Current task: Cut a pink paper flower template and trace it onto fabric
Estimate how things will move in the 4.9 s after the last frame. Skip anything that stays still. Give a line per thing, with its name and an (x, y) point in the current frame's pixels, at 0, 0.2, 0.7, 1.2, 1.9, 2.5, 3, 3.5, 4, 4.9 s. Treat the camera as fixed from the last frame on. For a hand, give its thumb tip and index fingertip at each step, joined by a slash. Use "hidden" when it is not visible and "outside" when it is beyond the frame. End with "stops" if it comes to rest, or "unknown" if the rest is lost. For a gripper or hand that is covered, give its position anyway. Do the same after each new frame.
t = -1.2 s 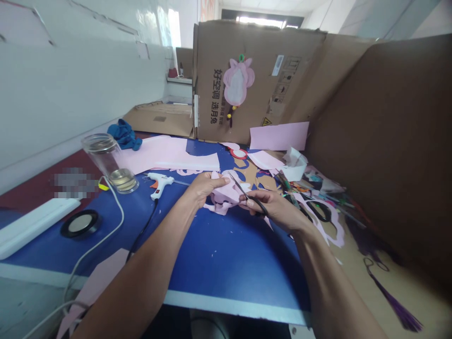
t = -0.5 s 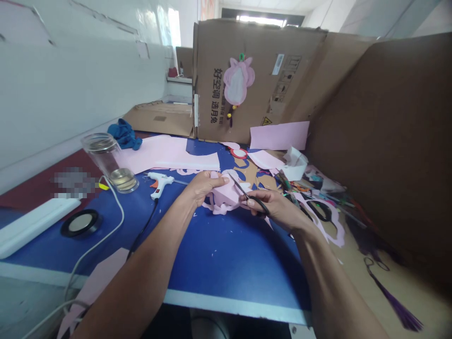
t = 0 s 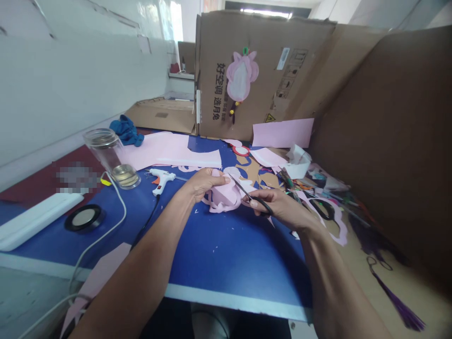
black-handled scissors: (249, 196) (250, 197) (250, 197) (249, 198) (261, 179) (255, 177) (250, 181) (244, 183) stops
pink paper flower cutout: (227, 190) (226, 192) (226, 192) (226, 194) (246, 165) (239, 163) (229, 159) (221, 162) stops
left hand: (231, 180)/(227, 181) (231, 182)/(228, 182) (231, 183)/(226, 182) (232, 185)/(226, 184) (242, 176)/(238, 181) (235, 174)/(233, 176) (229, 167)/(231, 168) (225, 169)/(223, 168) (228, 169)/(222, 167) (229, 168)/(222, 166)
right hand: (246, 204)/(244, 206) (247, 206)/(244, 206) (247, 205)/(244, 206) (246, 207)/(244, 206) (254, 180)/(251, 183) (251, 183)/(247, 182) (243, 186)/(240, 184) (240, 187)/(235, 187) stops

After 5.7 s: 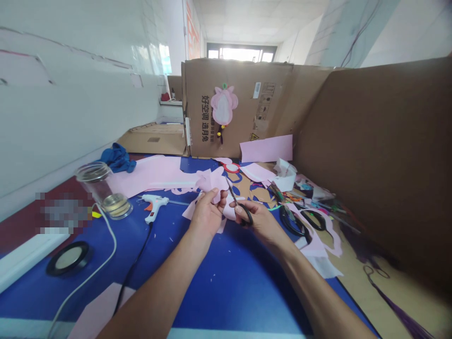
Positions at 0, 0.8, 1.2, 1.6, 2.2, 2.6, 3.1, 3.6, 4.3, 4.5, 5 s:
right hand: (234, 206)/(229, 210) (228, 212)/(225, 212) (228, 212)/(225, 212) (227, 214)/(227, 212) (227, 214)/(228, 213) (226, 216)/(226, 215) stops

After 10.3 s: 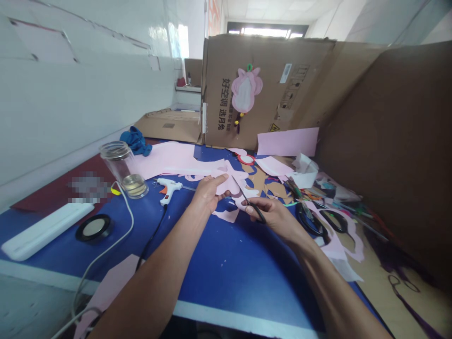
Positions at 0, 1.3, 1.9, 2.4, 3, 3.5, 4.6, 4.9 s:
pink paper flower cutout: (230, 178) (238, 182) (242, 178) (240, 185) (241, 179) (241, 180) (241, 182) (241, 183)
left hand: (229, 175)/(224, 174) (237, 178)/(233, 178) (244, 178)/(239, 190) (234, 173)/(231, 175) (236, 175)/(227, 182) stops

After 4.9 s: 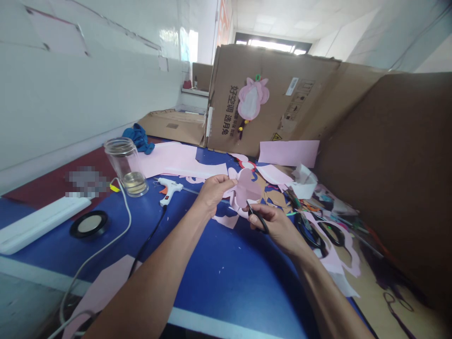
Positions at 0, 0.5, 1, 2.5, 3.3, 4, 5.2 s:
right hand: (246, 216)/(241, 214) (245, 217)/(241, 213) (246, 217)/(242, 215) (245, 217)/(243, 216) (246, 216)/(247, 220) (245, 216)/(243, 218) (247, 216)/(249, 221)

